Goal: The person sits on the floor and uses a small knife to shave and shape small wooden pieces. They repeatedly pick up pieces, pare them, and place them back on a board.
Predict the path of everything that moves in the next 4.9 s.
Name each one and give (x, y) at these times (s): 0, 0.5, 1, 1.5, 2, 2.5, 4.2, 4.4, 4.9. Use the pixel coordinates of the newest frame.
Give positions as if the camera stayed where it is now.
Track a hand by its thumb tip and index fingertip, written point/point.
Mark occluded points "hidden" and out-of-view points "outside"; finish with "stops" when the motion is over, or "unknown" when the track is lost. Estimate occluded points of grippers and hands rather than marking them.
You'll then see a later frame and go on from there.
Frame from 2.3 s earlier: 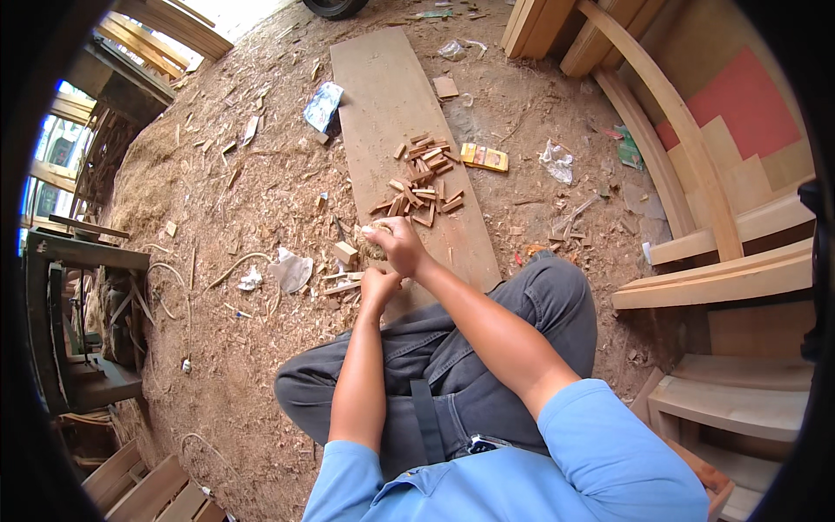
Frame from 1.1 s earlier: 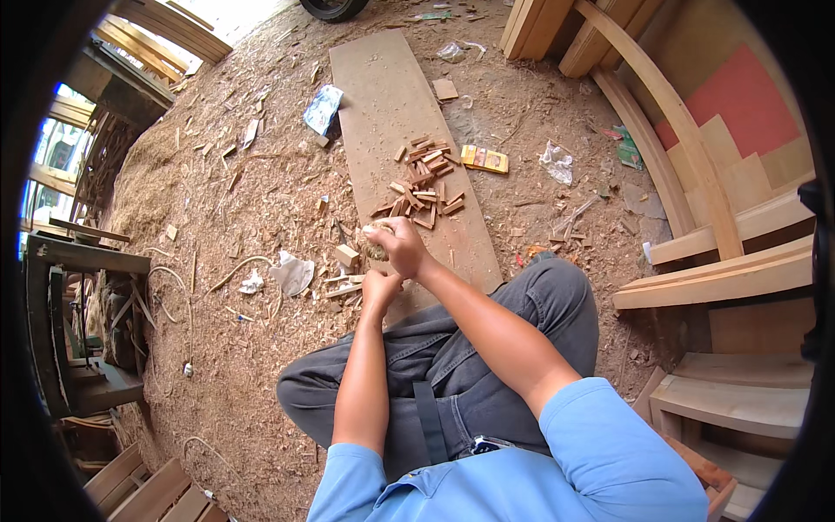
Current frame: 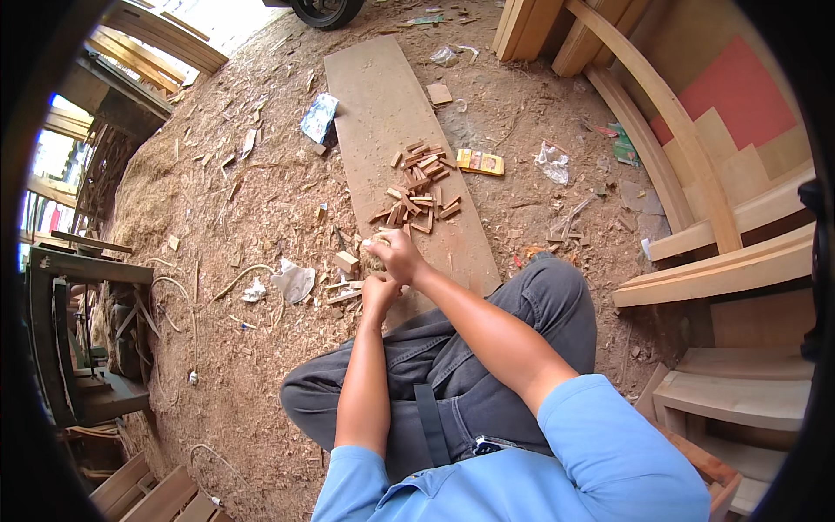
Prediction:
chisel with a frayed wooden handle: (373, 256) (373, 258) (371, 251) (373, 257) (373, 258) (371, 250) (427, 174) (439, 167) (475, 147)
left hand: (399, 277)/(396, 289) (401, 277)/(396, 289) (399, 278)/(397, 289) (398, 279)/(397, 288) (398, 278)/(397, 288) (398, 280)/(395, 287) (438, 221)/(434, 218) (449, 216)/(442, 208) (413, 210)/(405, 207)
right hand: (366, 244)/(375, 256) (364, 245)/(369, 255) (366, 242)/(369, 253) (364, 246)/(372, 258) (363, 247)/(368, 257) (365, 242)/(368, 253) (415, 154)/(406, 183) (433, 145)/(422, 167) (468, 131)/(458, 137)

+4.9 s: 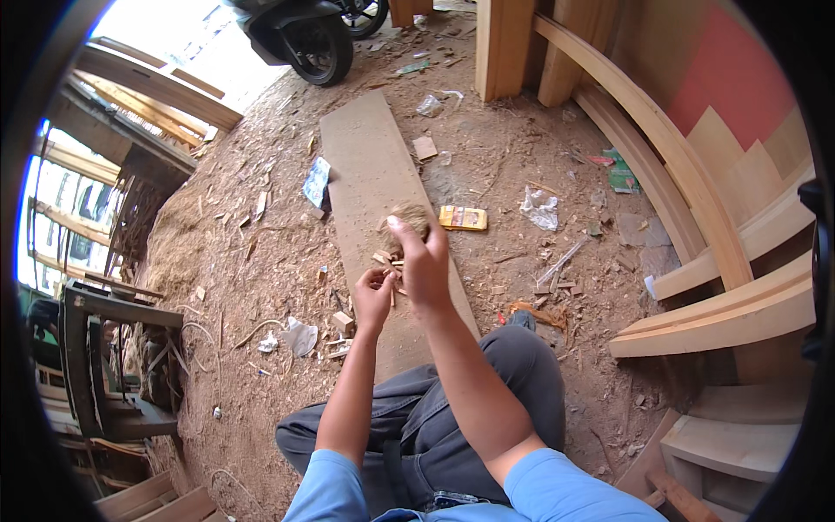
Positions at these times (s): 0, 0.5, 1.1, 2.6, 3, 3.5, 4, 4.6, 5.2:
chisel with a frayed wooden handle: (408, 228) (392, 253) (374, 290) (393, 332) (395, 337) (398, 338) (417, 330) (402, 327) (405, 312)
small wooden peg: (390, 274) (328, 312) (332, 302) (359, 301) (356, 300) (358, 303) (376, 307) (349, 302) (356, 300)
left hand: (394, 274)/(388, 271) (320, 319)/(322, 316) (327, 310)/(331, 308) (357, 308)/(363, 303) (354, 305)/(361, 304) (356, 306)/(360, 302) (373, 310)/(374, 306) (345, 309)/(349, 301) (359, 308)/(355, 302)
right hand: (395, 216)/(393, 219) (387, 237)/(398, 237) (372, 294)/(367, 288) (368, 329)/(371, 289) (373, 335)/(369, 298) (374, 332)/(366, 306) (397, 297)/(401, 278) (383, 320)/(384, 285) (404, 296)/(389, 287)

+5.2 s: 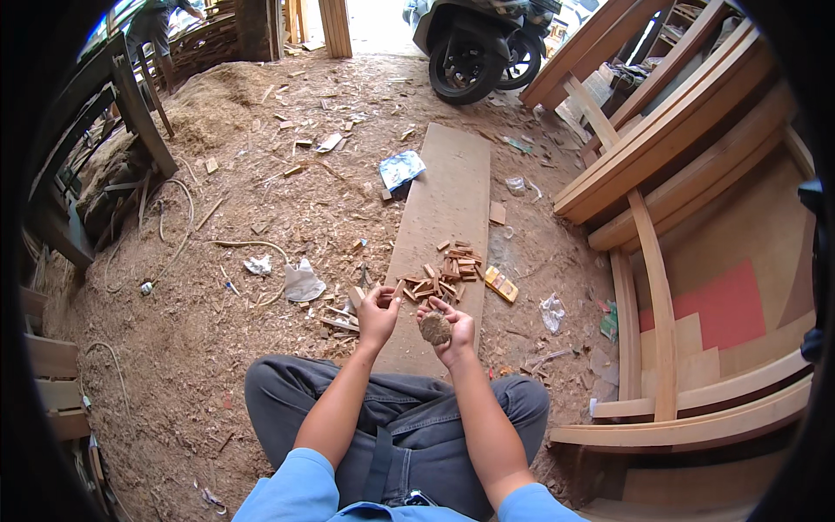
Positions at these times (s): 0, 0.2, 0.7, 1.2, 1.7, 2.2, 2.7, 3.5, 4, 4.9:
chisel with a frayed wooden handle: (434, 325) (441, 315) (431, 301) (439, 309) (430, 308) (430, 312) (424, 316) (416, 322) stops
small wooden peg: (398, 290) (400, 300) (398, 331) (399, 335) (395, 338) (399, 338) (398, 346) stops
left hand: (398, 298)/(395, 291) (399, 304)/(396, 299) (398, 332)/(395, 328) (395, 334)/(390, 332) (395, 334)/(384, 337) (396, 339)/(394, 333) (394, 345)/(389, 341) (401, 349)/(399, 345) (401, 347)/(398, 348) (395, 344)/(398, 348)
right hand: (445, 313)/(432, 298) (447, 308)/(443, 289) (426, 308)/(445, 308) (434, 305)/(447, 304) (421, 307)/(442, 291) (441, 296)/(436, 299) (429, 302)/(421, 301) (419, 310)/(410, 308) (412, 312)/(406, 305) (419, 306)/(409, 304)

